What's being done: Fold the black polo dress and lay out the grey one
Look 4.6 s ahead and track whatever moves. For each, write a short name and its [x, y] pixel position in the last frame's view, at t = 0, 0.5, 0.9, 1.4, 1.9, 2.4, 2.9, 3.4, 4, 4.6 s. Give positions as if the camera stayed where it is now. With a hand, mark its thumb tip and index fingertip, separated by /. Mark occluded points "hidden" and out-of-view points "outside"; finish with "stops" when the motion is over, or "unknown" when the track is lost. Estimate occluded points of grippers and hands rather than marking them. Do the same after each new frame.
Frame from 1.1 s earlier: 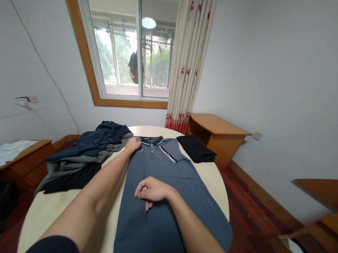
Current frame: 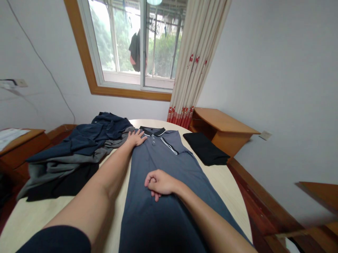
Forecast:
grey polo dress: [165, 173] [166, 173] [164, 179] [164, 185] [163, 200] [165, 204] [162, 192] [163, 177] [165, 173] [165, 176]
left hand: [147, 137]/[144, 132] [146, 138]/[146, 135] [147, 162]/[144, 152] [143, 183]/[142, 165] outside outside [141, 182]/[142, 169] [145, 147]/[141, 140] [145, 135]/[140, 131] [146, 145]/[141, 139]
right hand: [151, 188]/[146, 188] [146, 186]/[143, 181] [162, 167]/[160, 160] [162, 172]/[160, 168] [143, 239]/[139, 223] outside [143, 189]/[142, 187] [124, 217]/[125, 187] [123, 218]/[125, 186] [123, 219]/[125, 186]

